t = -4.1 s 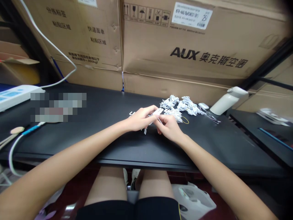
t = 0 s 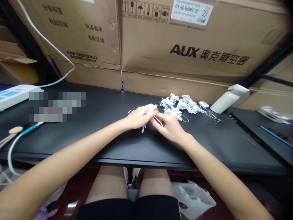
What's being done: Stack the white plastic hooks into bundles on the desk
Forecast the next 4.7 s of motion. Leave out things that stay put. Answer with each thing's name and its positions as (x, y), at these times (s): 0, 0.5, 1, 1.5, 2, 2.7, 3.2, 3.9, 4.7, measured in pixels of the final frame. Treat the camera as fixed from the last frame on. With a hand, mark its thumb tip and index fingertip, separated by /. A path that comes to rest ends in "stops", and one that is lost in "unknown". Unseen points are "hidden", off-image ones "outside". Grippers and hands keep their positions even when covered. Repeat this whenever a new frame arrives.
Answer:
bundle of white plastic hooks: (151, 111) (151, 111) (151, 112) (150, 115) (150, 115) (140, 102) (132, 98) (140, 103) (142, 103)
loose pile of white plastic hooks: (142, 126) (142, 126) (142, 126) (142, 126) (142, 126) (142, 126) (142, 126) (144, 120) (147, 122)
left hand: (158, 112)/(157, 114) (158, 111)/(157, 115) (158, 106)/(158, 115) (158, 104)/(156, 114) (158, 103)/(156, 114) (140, 87)/(144, 99) (128, 85)/(134, 94) (140, 92)/(144, 101) (141, 92)/(144, 101)
right hand: (153, 121)/(151, 123) (152, 121)/(153, 124) (153, 119)/(155, 125) (155, 116)/(157, 126) (155, 116)/(156, 125) (160, 109)/(155, 111) (147, 125)/(144, 112) (151, 123)/(149, 120) (159, 121)/(152, 123)

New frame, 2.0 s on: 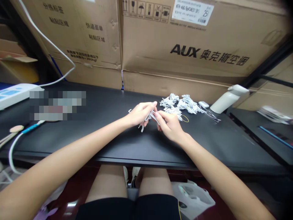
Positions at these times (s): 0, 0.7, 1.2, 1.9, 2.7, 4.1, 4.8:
bundle of white plastic hooks: (150, 114) (140, 101) (132, 98) (140, 103) (142, 103) (147, 107) (147, 107)
left hand: (158, 102)/(156, 113) (140, 87)/(144, 99) (129, 84)/(134, 93) (140, 91)/(144, 101) (142, 91)/(145, 101) (150, 97)/(151, 105) (151, 96)/(151, 105)
right hand: (156, 115)/(156, 124) (160, 109)/(155, 111) (147, 124)/(144, 112) (152, 122)/(149, 119) (159, 120)/(152, 122) (156, 117)/(157, 121) (155, 121)/(157, 122)

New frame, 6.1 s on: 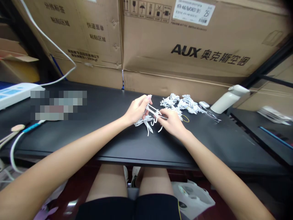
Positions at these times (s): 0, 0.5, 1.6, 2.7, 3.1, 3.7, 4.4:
small bunch of white plastic hooks: (159, 117) (158, 117) (160, 120) (160, 122) stops
right hand: (156, 117)/(158, 119) (155, 117)/(157, 121) (154, 115)/(160, 121) (152, 119)/(162, 121) (153, 118)/(161, 122) (155, 116)/(165, 121) (156, 115)/(162, 122)

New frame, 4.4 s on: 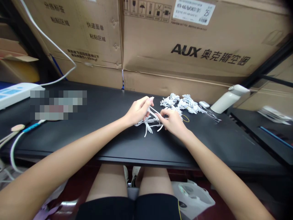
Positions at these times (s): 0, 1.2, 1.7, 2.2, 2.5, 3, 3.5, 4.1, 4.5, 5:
small bunch of white plastic hooks: (160, 123) (161, 124) (160, 123) (158, 123) (159, 121) (162, 118) (162, 115) (160, 116) (159, 117) (159, 118)
left hand: (153, 99)/(153, 107) (155, 101)/(154, 108) (155, 101)/(153, 109) (155, 101)/(154, 108) (155, 101)/(154, 108) (154, 100)/(153, 108) (155, 101)/(154, 109) (158, 107)/(155, 113) stops
right hand: (156, 115)/(162, 121) (156, 115)/(164, 123) (153, 117)/(164, 124) (153, 120)/(166, 122) (158, 119)/(163, 119) (161, 118)/(160, 117) (162, 114)/(160, 114) (156, 116)/(158, 117) (155, 116)/(155, 117) (154, 118)/(156, 120)

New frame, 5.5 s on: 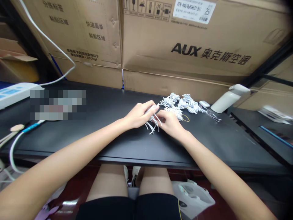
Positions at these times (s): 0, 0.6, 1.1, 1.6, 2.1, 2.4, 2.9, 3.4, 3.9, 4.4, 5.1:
small bunch of white plastic hooks: (158, 119) (158, 119) (158, 116) (161, 111) (162, 113) (162, 117) stops
left hand: (158, 107)/(155, 113) (158, 105)/(155, 112) (155, 100)/(154, 108) stops
right hand: (153, 120)/(155, 122) (153, 120)/(155, 121) (157, 116)/(155, 114) (162, 110)/(160, 109) (163, 110)/(160, 109) (159, 115)/(156, 113) (158, 117)/(157, 118) (160, 118)/(160, 119) (160, 117)/(161, 119) (159, 116)/(162, 117) (159, 116)/(157, 116)

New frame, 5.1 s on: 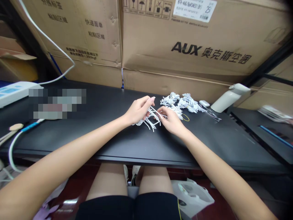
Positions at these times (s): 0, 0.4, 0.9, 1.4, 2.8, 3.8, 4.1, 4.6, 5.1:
bundle of white plastic hooks: (151, 109) (153, 112) (153, 113) (154, 111) (156, 116) (149, 105) (145, 102) (147, 106) (146, 105)
small bunch of white plastic hooks: (160, 117) (160, 117) (159, 118) (159, 118) hidden (160, 112) (160, 111) stops
left hand: (155, 99)/(154, 107) (158, 104)/(155, 111) (159, 106)/(156, 113) (160, 109)/(156, 114) (163, 121)/(157, 117) (152, 95)/(153, 104) (146, 88)/(149, 100) (149, 92)/(151, 104) (148, 92)/(149, 102)
right hand: (159, 115)/(157, 115) (158, 116)/(155, 116) (157, 116)/(154, 116) (156, 116)/(153, 117) (158, 120)/(154, 122) (160, 111)/(156, 112) (161, 111)/(157, 110) (161, 109)/(158, 109) (161, 111)/(161, 100)

